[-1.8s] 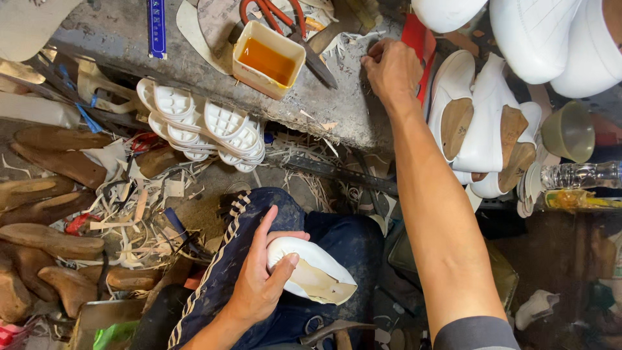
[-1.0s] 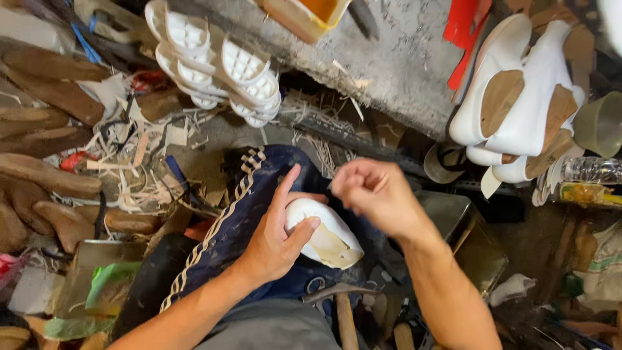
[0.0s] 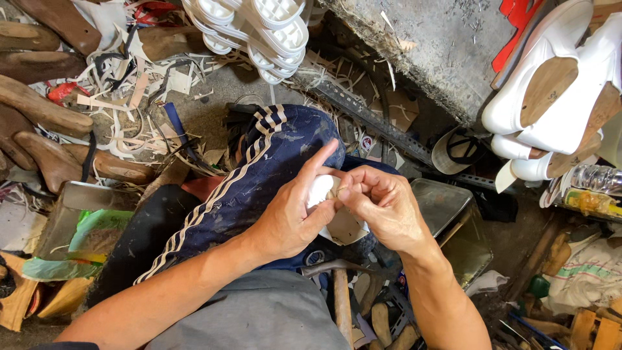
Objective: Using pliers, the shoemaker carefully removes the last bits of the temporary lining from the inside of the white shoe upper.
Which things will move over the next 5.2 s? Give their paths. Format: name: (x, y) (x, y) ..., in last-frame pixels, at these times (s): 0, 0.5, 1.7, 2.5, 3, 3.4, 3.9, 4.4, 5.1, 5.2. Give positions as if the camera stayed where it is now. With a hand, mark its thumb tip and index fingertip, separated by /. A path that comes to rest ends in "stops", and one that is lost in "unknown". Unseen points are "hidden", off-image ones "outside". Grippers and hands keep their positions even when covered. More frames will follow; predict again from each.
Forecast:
white shoe upper on wooden last: (336, 211) (335, 212) (342, 206) (345, 207) (345, 207) (341, 209) (336, 208) (340, 223) stops
hammer with wooden handle: (341, 292) (341, 292) (341, 292) (341, 292) (341, 292) (341, 292) (341, 292) (341, 292) (410, 271) (424, 257)
left hand: (334, 206)/(333, 142) (333, 203)/(344, 150) (333, 192)/(340, 150) (338, 193)/(341, 151) (338, 192)/(336, 145) (336, 196)/(332, 141) (335, 195)/(334, 140) (329, 201)/(347, 161) (333, 206)/(341, 191) (333, 208)/(337, 194)
right hand: (337, 191)/(337, 191) (338, 192)/(338, 195) (467, 26)/(462, 30) (481, 56)/(485, 42) (459, 42)/(453, 57) (341, 178)/(339, 188) (337, 178)/(338, 187) (331, 184)/(338, 194) (394, 277)/(389, 256) (405, 263)/(403, 240)

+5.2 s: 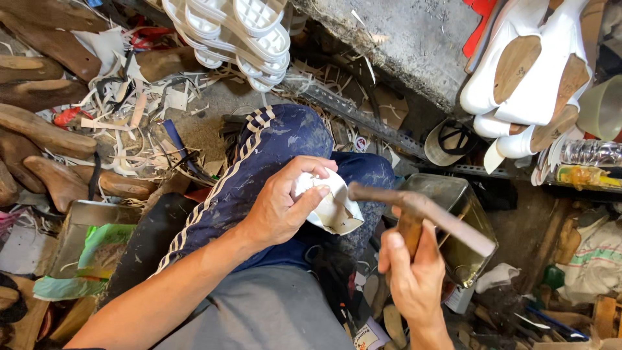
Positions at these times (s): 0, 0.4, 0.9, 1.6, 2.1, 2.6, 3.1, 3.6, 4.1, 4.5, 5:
white shoe upper on wooden last: (328, 201) (328, 196) (326, 195) (319, 197) (345, 239) (331, 222) (328, 222) (355, 212) (341, 202) stops
hammer with wooden handle: (411, 226) (433, 194) (472, 191) (375, 218) (433, 259) (435, 285) (394, 239) (402, 256) (412, 239) (406, 207) (403, 199)
left hand: (323, 188)/(325, 175) (325, 186)/(318, 144) (324, 184)/(304, 127) (319, 185)/(296, 121) (354, 260)/(368, 189) (344, 242)/(340, 164) (335, 241)/(346, 200) (327, 220)/(346, 168) (309, 218)/(315, 193) stops
right hand: (395, 235)/(393, 216) (411, 208)/(401, 184) (454, 206)/(442, 184) (348, 218)/(339, 191) (422, 265)/(411, 248) (420, 287)/(417, 263) (392, 232)/(377, 248) (400, 250)/(390, 252) (414, 235)/(396, 243) (410, 211)/(396, 218) (401, 208)/(404, 213)

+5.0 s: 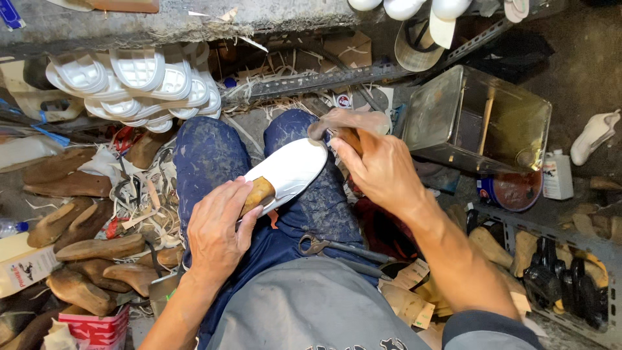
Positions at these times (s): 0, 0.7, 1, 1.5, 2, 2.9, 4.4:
white shoe upper on wooden last: (280, 176) (278, 178) (277, 178) (264, 182) (226, 167) (249, 177) (250, 174)
hammer with wooden handle: (350, 134) (334, 212) (362, 212) (289, 122) outside (249, 29) (249, 29)
metal pincer pliers: (342, 253) (342, 253) (342, 253) (342, 253) (342, 253) (342, 253) (308, 237)
left hand: (261, 205)/(252, 184) (259, 203)/(249, 184) (254, 201)/(247, 182) (277, 234)/(279, 235) (205, 185)/(234, 158) (205, 163)/(255, 148) (224, 158)/(255, 147)
right hand: (328, 147)/(346, 147) (322, 207)/(334, 194) (338, 175)/(351, 163) (331, 102)/(317, 89) (279, 5)/outside (304, 113)/(305, 110) (319, 249)/(303, 213)

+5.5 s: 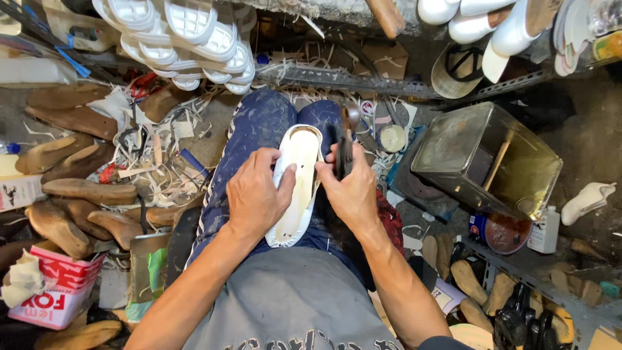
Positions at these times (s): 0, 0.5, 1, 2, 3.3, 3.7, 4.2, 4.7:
white shoe upper on wooden last: (295, 185) (298, 186) (305, 169) (339, 168) (309, 138) (321, 143) (298, 166) (299, 161)
metal pincer pliers: (344, 146) (351, 149) (365, 166) (368, 229) (344, 211) (349, 197) (319, 215) (332, 212)
left hand: (294, 168)/(278, 159) (294, 161)/(281, 152) (311, 183)/(273, 102) (316, 189)/(335, 129) (321, 158)/(290, 89) (318, 168)/(312, 103) (303, 188)/(277, 121) (308, 211)/(295, 120)
right hand: (322, 164)/(335, 152) (331, 167)/(337, 154) (347, 181)/(345, 166) (369, 256)/(360, 231) (344, 231)/(332, 220) (346, 220)/(343, 217) (320, 228)/(321, 216) (326, 219)/(329, 212)

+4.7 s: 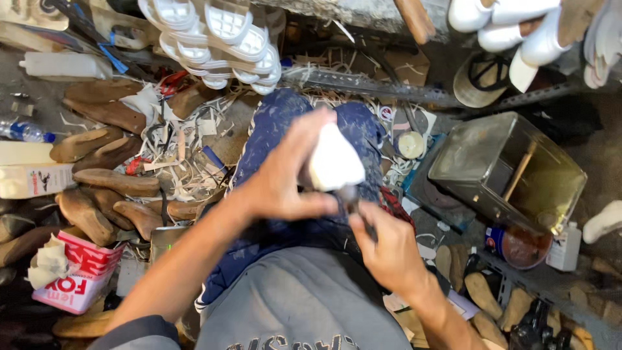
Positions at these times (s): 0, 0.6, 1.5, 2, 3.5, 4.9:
white shoe upper on wooden last: (333, 158) (330, 153) (327, 148) (341, 142) (291, 170) (324, 152)
metal pincer pliers: (358, 212) (355, 224) (354, 183) (356, 198) hidden (351, 244)
white shoe upper on wooden last: hidden hidden hidden hidden outside (405, 253)
left hand: (337, 208)/(330, 121) (356, 98)/(364, 89) (346, 103)/(358, 80) (350, 160)/(338, 107) (292, 165)/(294, 151) (370, 187)/(384, 140)
right hand: (351, 219)/(353, 212) (354, 241)/(339, 230) (347, 194)/(344, 201) (349, 205)/(349, 226) outside (422, 242)/(410, 216)

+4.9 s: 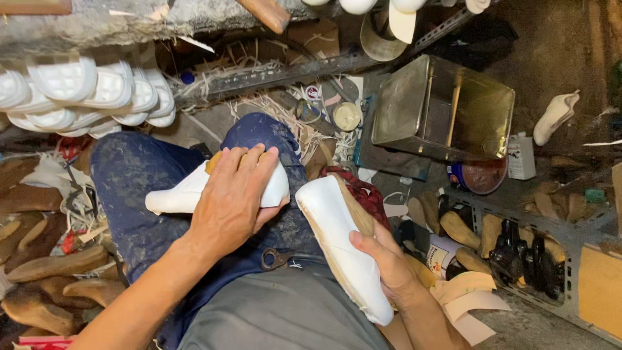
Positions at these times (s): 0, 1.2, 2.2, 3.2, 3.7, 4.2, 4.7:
white shoe upper on wooden last: (216, 187) (206, 195) (202, 203) (195, 190) (204, 212) (211, 201) (210, 219)
white shoe upper on wooden last: (345, 248) (362, 199) (383, 204) hidden hidden hidden hidden
left hand: (285, 198)/(274, 151) (276, 211)/(258, 180) (181, 162)/(170, 134) (171, 166)/(184, 146) (180, 169)/(192, 149) (190, 170)/(206, 157) (181, 179)/(199, 168)
right hand: (353, 234)/(344, 205) (352, 206)/(343, 177) (373, 182)/(329, 151) unknown

